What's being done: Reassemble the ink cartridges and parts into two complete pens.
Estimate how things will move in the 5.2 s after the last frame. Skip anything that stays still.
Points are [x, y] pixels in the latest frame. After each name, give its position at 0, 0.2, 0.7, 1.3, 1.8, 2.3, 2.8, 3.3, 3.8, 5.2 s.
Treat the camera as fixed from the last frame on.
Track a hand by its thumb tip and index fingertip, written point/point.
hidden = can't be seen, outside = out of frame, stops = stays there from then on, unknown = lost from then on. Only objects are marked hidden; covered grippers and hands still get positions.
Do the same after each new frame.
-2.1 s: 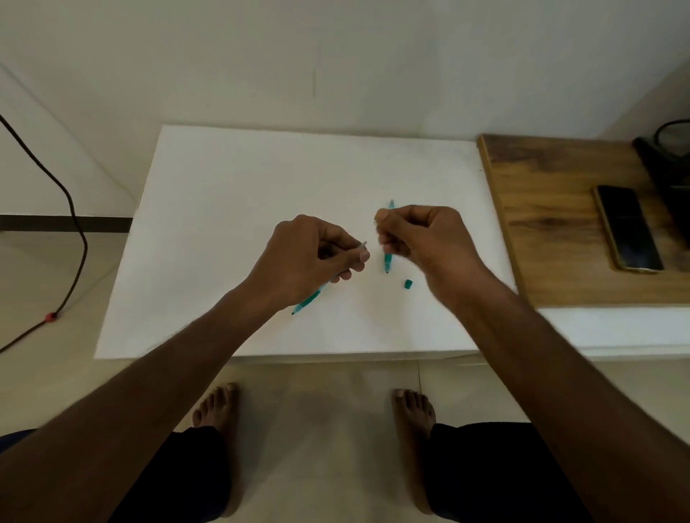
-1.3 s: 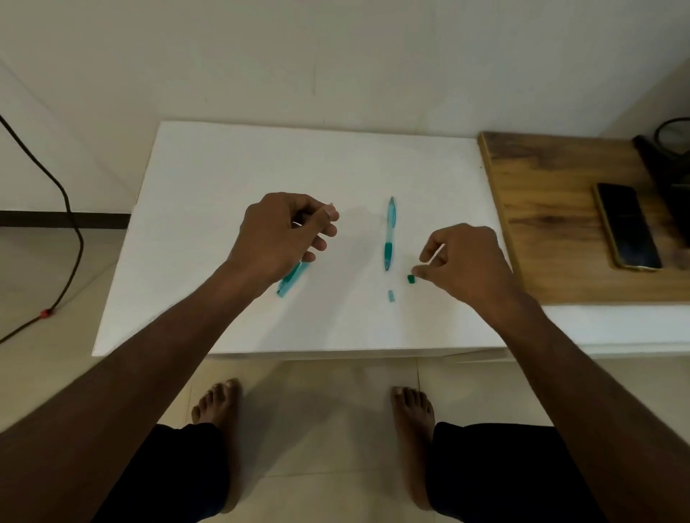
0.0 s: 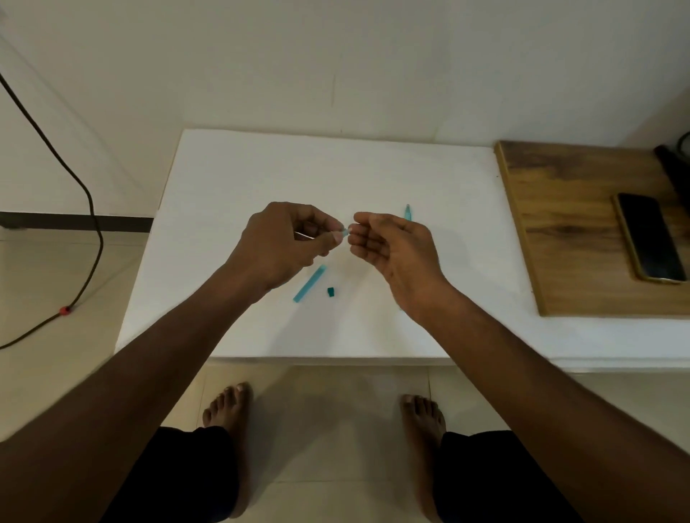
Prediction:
teal mechanical pencil: [323, 237] [334, 241] [333, 244] hidden hidden [372, 258] [363, 283] stops
translucent blue lead case: [309, 284] [309, 284] [309, 284] [309, 284] [309, 284] [309, 284] [318, 280] [312, 282] [352, 273] [372, 245]
tiny white eraser: [345, 232] [356, 237] hidden hidden [415, 300] stops
left hand: [341, 233]/[340, 230] [354, 238]/[349, 235] [360, 231]/[356, 236] [351, 231]/[352, 238] [356, 234]/[359, 238] [346, 225]/[333, 234] [326, 277]/[310, 274] [324, 278]/[312, 272] [365, 265]/[359, 264] [373, 237]/[379, 250]
right hand: [369, 222]/[356, 223] [361, 231]/[354, 233] [365, 237]/[356, 236] [409, 296]/[421, 294] [413, 272]/[426, 275] [357, 242]/[376, 243] [349, 255]/[374, 262] [366, 225]/[364, 234] [416, 211]/[370, 204] [450, 195]/[389, 199]

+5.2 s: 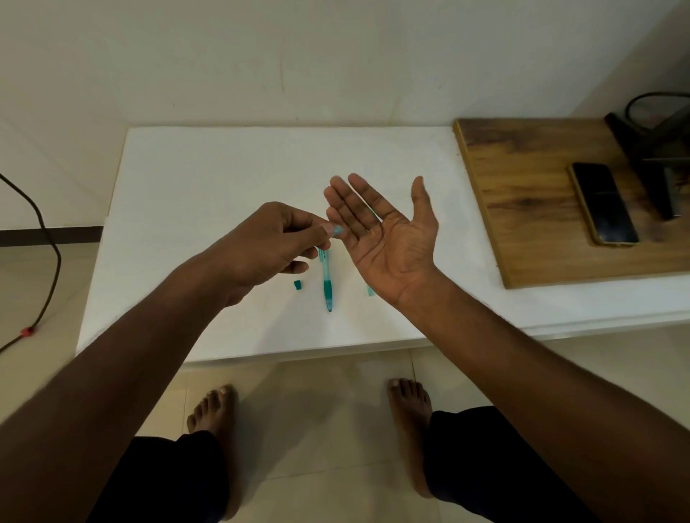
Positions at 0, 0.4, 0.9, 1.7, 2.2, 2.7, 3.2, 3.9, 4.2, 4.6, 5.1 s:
teal mechanical pencil: [326, 273] [326, 273] [326, 273] [326, 273] [326, 273] [334, 244] [315, 212] [317, 215] [315, 216] [306, 217] [312, 210]
translucent blue lead case: [327, 233] [315, 218] [315, 221] [267, 262] hidden hidden hidden hidden hidden hidden hidden
tiny white eraser: [382, 285] [382, 285] [382, 285] [382, 285] [382, 285] [382, 285] [382, 285] [382, 285] [382, 285] [382, 285] [374, 247]
thin pencil lead: hidden hidden [335, 212] [373, 176] [387, 175] [376, 174] [364, 172] [352, 184] hidden hidden hidden
left hand: [331, 225]/[338, 238] [313, 209]/[325, 215] [318, 211]/[327, 217] [266, 247]/[268, 240] [351, 243]/[313, 242] [344, 228]/[337, 226] [319, 208]/[327, 188] [325, 210]/[330, 191] [321, 207]/[327, 189] [304, 200]/[323, 187] [308, 199]/[323, 186]
right hand: [404, 177]/[345, 185] [344, 205]/[334, 216] [347, 208]/[346, 208] [387, 171]/[387, 175] [401, 172]/[396, 175] [397, 178]/[394, 180] [380, 161]/[375, 170] [364, 171]/[365, 176] [341, 186]/[344, 183] [382, 274]/[387, 267] [373, 285]/[380, 274]

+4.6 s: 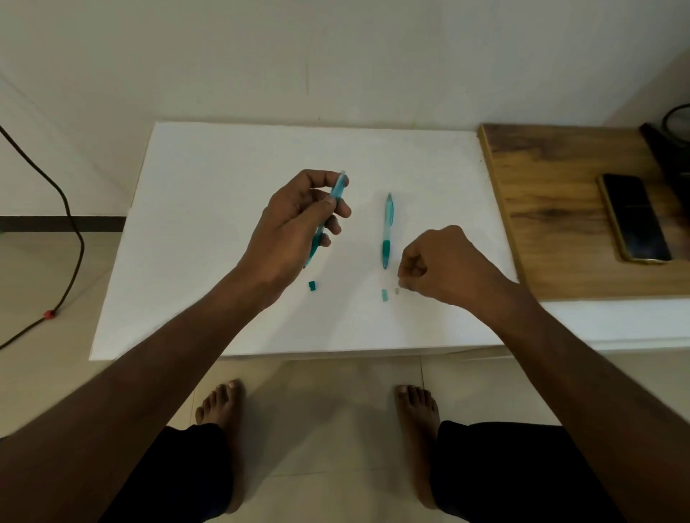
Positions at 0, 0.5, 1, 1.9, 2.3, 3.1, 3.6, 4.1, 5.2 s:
teal mechanical pencil: [325, 219] [331, 213] [340, 227] [340, 228] [340, 233] [342, 226] [334, 222] [335, 224] [338, 232]
small translucent teal pencil cap: [385, 294] [385, 294] [385, 294] [385, 294] [385, 294] [385, 294] [382, 251] [379, 199] [369, 213]
tiny white eraser: [397, 290] [392, 250] [386, 199] hidden hidden [373, 212] [364, 201] [368, 202] hidden
left hand: [323, 202]/[343, 189] [327, 200]/[343, 188] [348, 217]/[361, 205] [349, 221]/[363, 209] [348, 231]/[363, 220] [343, 225]/[358, 214] [341, 216]/[353, 205] [345, 217]/[355, 206] [351, 226]/[360, 217]
right hand: [397, 280]/[403, 273] [388, 291]/[395, 279] [394, 194]/[400, 188] [384, 207]/[379, 206] [382, 220]/[383, 217] [380, 219]/[381, 220] [375, 295]/[384, 287] [385, 196]/[385, 186] [375, 213]/[371, 216]

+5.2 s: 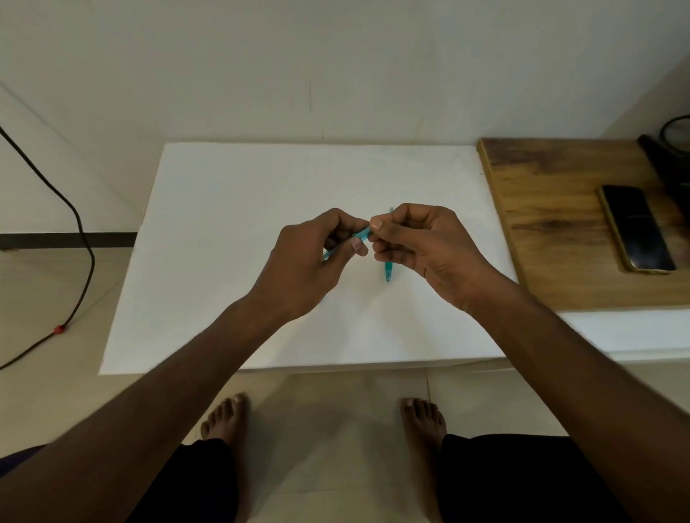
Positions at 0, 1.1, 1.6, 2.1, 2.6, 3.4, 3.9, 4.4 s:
teal mechanical pencil: [341, 246] [375, 244] [369, 253] stops
translucent blue lead case: hidden hidden hidden hidden [286, 279] [297, 269] [330, 248] [331, 234]
small dark teal case cap: [317, 300] [317, 300] [319, 302] [337, 244] [345, 237] [345, 235] [343, 230] [343, 226]
small translucent teal pencil cap: [371, 228] [376, 210] [368, 220] stops
left hand: [354, 240]/[362, 231] [328, 287]/[323, 279] [316, 308]/[318, 298] [334, 249]/[332, 225] [306, 255]/[294, 239] [297, 275]/[290, 266] [337, 248]/[328, 246] [336, 242]/[330, 241]
right hand: [378, 227]/[373, 230] [365, 250]/[381, 253] [355, 258]/[377, 257] [341, 246]/[343, 250] [346, 235]/[350, 239] [353, 238]/[350, 238] [351, 227]/[345, 233] [355, 220]/[351, 226]

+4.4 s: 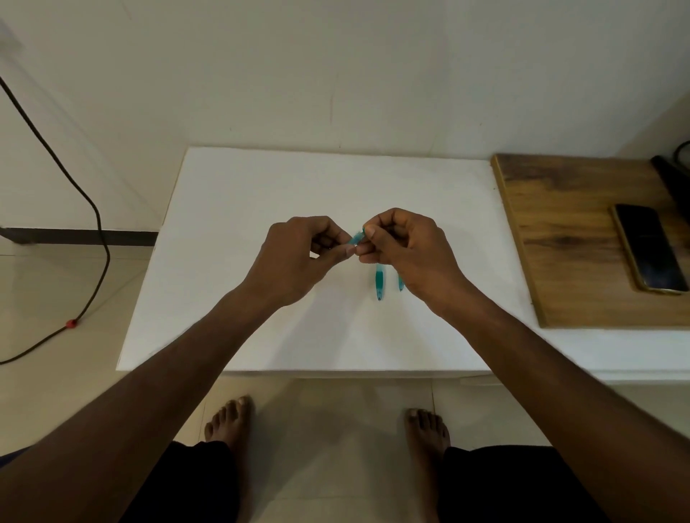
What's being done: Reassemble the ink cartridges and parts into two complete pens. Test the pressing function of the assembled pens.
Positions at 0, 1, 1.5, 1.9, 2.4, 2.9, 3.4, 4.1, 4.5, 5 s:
teal mechanical pencil: [379, 265] [379, 265] [379, 265] [379, 265] [362, 258] [341, 265] stops
teal mechanical pencil: [401, 275] [401, 275] [411, 251] [432, 229] [504, 196] [485, 211] [498, 214] [511, 216] [503, 217] [513, 215]
translucent blue lead case: [349, 243] [316, 262] [311, 272] [293, 258] stops
small dark teal case cap: [361, 235] [326, 244] [316, 253] [295, 243] stops
small translucent teal pencil cap: [380, 228] [380, 228] [380, 228] [380, 228] [353, 225] hidden hidden hidden hidden [335, 230]
left hand: [353, 250]/[347, 249] [324, 259]/[313, 256] [318, 271]/[303, 268] [309, 254]/[286, 234] [373, 277]/[367, 244] [352, 270]/[343, 250] [347, 277]/[344, 252] [351, 278]/[347, 252] [353, 269]/[348, 237] [298, 304]/[289, 226]
right hand: [373, 230]/[368, 235] [419, 221]/[426, 225] [394, 247]/[414, 240] [414, 224]/[405, 220] [492, 171]/[476, 210] [489, 168]/[483, 208] [486, 166]/[481, 205] [482, 160]/[472, 210] [482, 165]/[475, 208] [489, 164]/[477, 209]

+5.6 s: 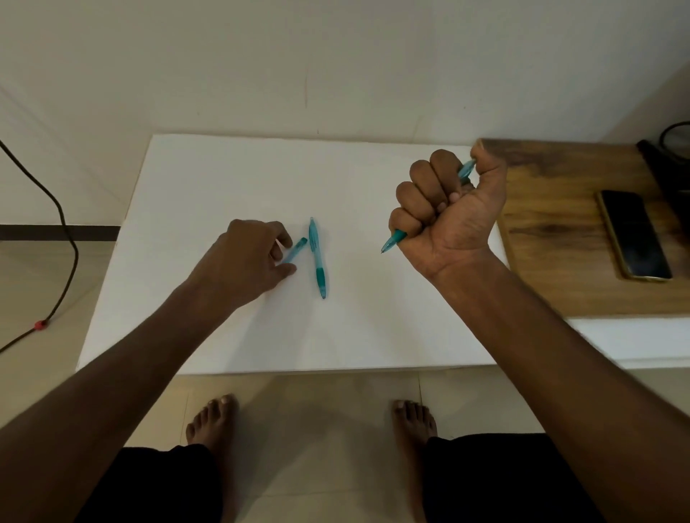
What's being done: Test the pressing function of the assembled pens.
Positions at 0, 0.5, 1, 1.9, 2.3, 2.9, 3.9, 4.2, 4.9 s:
teal mechanical pencil: [429, 206] [434, 202] [434, 202] [438, 200] [441, 201] stops
translucent blue lead case: [291, 256] [301, 265] stops
left hand: [297, 269]/[287, 246] [283, 263]/[271, 216] stops
right hand: [461, 152]/[455, 198] [472, 145]/[457, 198] [470, 141]/[457, 196] [475, 139]/[459, 195] [475, 141]/[467, 192] [479, 141]/[469, 192] [489, 139]/[475, 191] [477, 141]/[470, 192] [484, 133]/[472, 193]

